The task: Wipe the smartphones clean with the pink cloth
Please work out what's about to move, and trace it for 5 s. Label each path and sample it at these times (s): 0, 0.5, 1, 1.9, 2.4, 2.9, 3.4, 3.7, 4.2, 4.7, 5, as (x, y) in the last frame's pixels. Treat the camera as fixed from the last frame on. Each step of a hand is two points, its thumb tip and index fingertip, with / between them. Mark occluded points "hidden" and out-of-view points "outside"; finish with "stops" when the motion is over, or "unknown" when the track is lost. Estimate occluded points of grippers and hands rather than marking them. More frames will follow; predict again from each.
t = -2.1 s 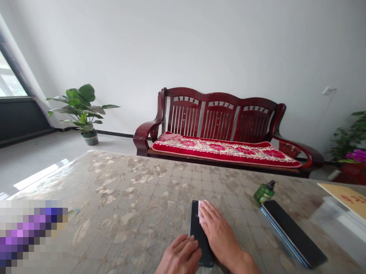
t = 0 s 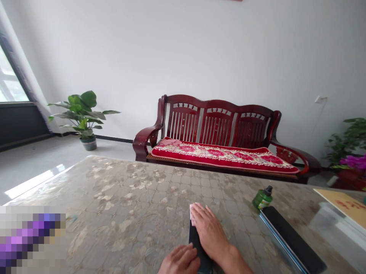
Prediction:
dark blue smartphone: (198, 239) (200, 238) (199, 239) (198, 241) (195, 229) (196, 229) (196, 228) stops
small pink cloth: (193, 212) (199, 213) (201, 236) (200, 244) (207, 230) (204, 229) (191, 227) (197, 215) (200, 226) (200, 226) (209, 217)
right hand: (197, 222)/(189, 208) (203, 222)/(195, 210) (204, 251)/(196, 232) (201, 264)/(194, 244) (213, 237)/(202, 227) (211, 241)/(200, 228) (199, 237)/(187, 224) (200, 225)/(191, 213) (204, 239)/(195, 222) (207, 240)/(196, 224) (213, 229)/(205, 214)

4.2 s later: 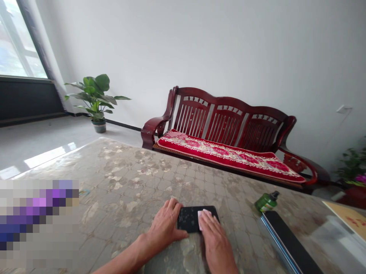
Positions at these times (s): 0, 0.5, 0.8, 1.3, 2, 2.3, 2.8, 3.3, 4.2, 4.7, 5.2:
dark blue smartphone: (196, 219) (197, 219) (195, 218) (199, 216) (198, 216) (200, 213) (199, 213) (198, 213) (195, 214) (192, 213) (189, 214)
small pink cloth: (202, 218) (201, 218) (211, 211) (220, 206) (211, 206) (192, 214) (198, 212) (217, 200) (217, 205) (208, 204) (198, 205)
left hand: (183, 234)/(184, 212) (182, 234)/(184, 212) (182, 234)/(182, 212) (184, 225)/(186, 214) (185, 222)/(188, 225) (187, 221)/(188, 223) (187, 221)/(187, 222) (186, 219)/(185, 222) (186, 219)/(184, 219) (188, 215)/(184, 219) (189, 211)/(184, 215)
right hand: (204, 230)/(197, 214) (207, 232)/(199, 215) (213, 222)/(207, 208) (222, 216)/(218, 203) (215, 218)/(207, 204) (200, 224)/(193, 209) (205, 219)/(197, 206) (221, 204)/(216, 194) (219, 206)/(213, 199) (210, 209)/(204, 196) (203, 211)/(199, 196)

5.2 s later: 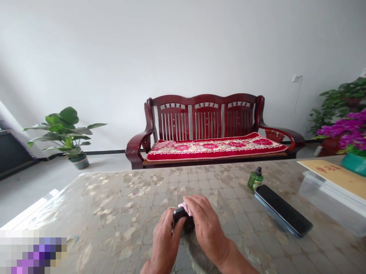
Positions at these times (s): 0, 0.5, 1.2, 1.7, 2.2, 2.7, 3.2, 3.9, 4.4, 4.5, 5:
dark blue smartphone: (184, 219) (179, 218) (198, 221) (203, 229) stops
small pink cloth: (186, 208) (194, 218) (206, 208) (201, 216) (201, 219) (197, 203) (197, 210) (191, 207) (198, 204) stops
left hand: (182, 216)/(180, 221) (176, 211)/(173, 210) (194, 239)/(198, 228) (206, 258)/(207, 248) (210, 265)/(207, 249) (207, 256)/(208, 249) (207, 256)/(209, 253) (208, 257)/(209, 255) stops
right hand: (193, 211)/(185, 199) (190, 220)/(184, 213) (213, 211)/(203, 206) (204, 221)/(195, 216) (205, 225)/(196, 216) (202, 210)/(194, 201) (202, 218)/(193, 207) (195, 216)/(188, 207) (202, 212)/(194, 203) (203, 214)/(195, 204) (202, 210)/(192, 203)

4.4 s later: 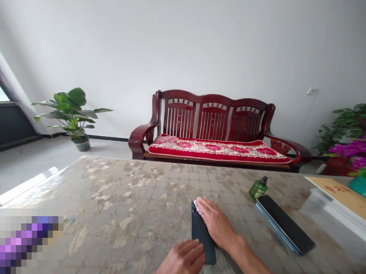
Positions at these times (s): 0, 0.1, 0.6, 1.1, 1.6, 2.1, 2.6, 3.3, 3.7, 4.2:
dark blue smartphone: (202, 231) (202, 230) (202, 230) (203, 229) (203, 227) (203, 219) (198, 221) stops
small pink cloth: (198, 205) (199, 206) (198, 203) (205, 240) (209, 241) (212, 218) (207, 204) (188, 220) (192, 215) (198, 213)
left hand: (203, 261)/(205, 258) (203, 260)/(204, 258) (203, 263)/(204, 259) (203, 255)/(203, 260) (187, 221)/(209, 212) (189, 228)/(194, 210) (192, 251)/(192, 223) (189, 247)/(192, 233) (192, 250)/(192, 232) (191, 249)/(193, 230)
right hand: (201, 213)/(194, 203) (202, 215)/(195, 203) (201, 211)/(192, 202) (208, 264)/(199, 238) (212, 248)/(202, 237) (216, 226)/(206, 213) (211, 214)/(201, 202) (195, 224)/(183, 216) (197, 220)/(187, 211) (202, 218)/(193, 208)

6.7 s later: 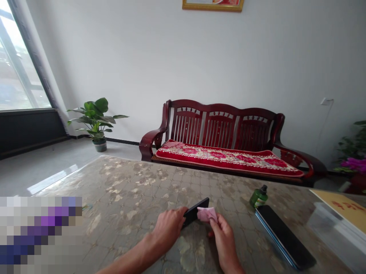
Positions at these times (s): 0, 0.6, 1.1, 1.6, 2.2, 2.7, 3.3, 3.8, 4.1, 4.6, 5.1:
dark blue smartphone: (191, 214) (192, 221) (192, 218) (191, 221) (189, 220) (187, 220) (188, 218) (188, 216) (190, 216) (180, 215) (182, 214)
small pink cloth: (206, 215) (206, 208) (188, 216) (195, 218) (197, 213) (194, 214) (206, 211) (207, 208) (203, 199) (192, 207) (196, 216)
left hand: (183, 220)/(187, 217) (184, 227)/(189, 226) (183, 224)/(185, 226) (181, 226)/(185, 224) (179, 223)/(180, 225) (180, 221)/(180, 224) (178, 219)/(178, 223) (179, 215)/(178, 220) (185, 219)/(185, 219) (179, 211)/(179, 207) (182, 214)/(180, 213)
right hand: (212, 216)/(207, 212) (210, 212)/(204, 203) (184, 229)/(187, 208) (197, 220)/(193, 212) (202, 217)/(195, 209) (196, 218)/(190, 208) (208, 210)/(205, 203) (207, 206)/(204, 201) (207, 206)/(202, 194) (192, 208)/(189, 198) (196, 216)/(191, 213)

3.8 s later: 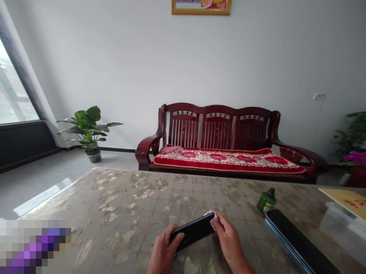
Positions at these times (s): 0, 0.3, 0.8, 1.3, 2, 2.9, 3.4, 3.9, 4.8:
dark blue smartphone: (193, 231) (195, 232) (184, 233) (186, 231) (208, 251) hidden hidden (206, 246) (206, 250)
small pink cloth: (213, 219) (208, 213) (197, 223) (202, 231) (212, 225) (207, 228) (206, 229) (207, 225) (203, 246)
left hand: (183, 232)/(182, 237) (190, 236)/(189, 236) (182, 228)/(182, 223) (186, 232)/(184, 230) (196, 268)/(208, 259) unknown
right hand: (213, 218)/(209, 211) (214, 220)/(207, 206) (197, 224)/(193, 212) (202, 231)/(196, 227) (218, 228)/(209, 220) (215, 240)/(203, 224) (214, 241)/(202, 225) (212, 232)/(203, 220) (212, 259)/(197, 242)

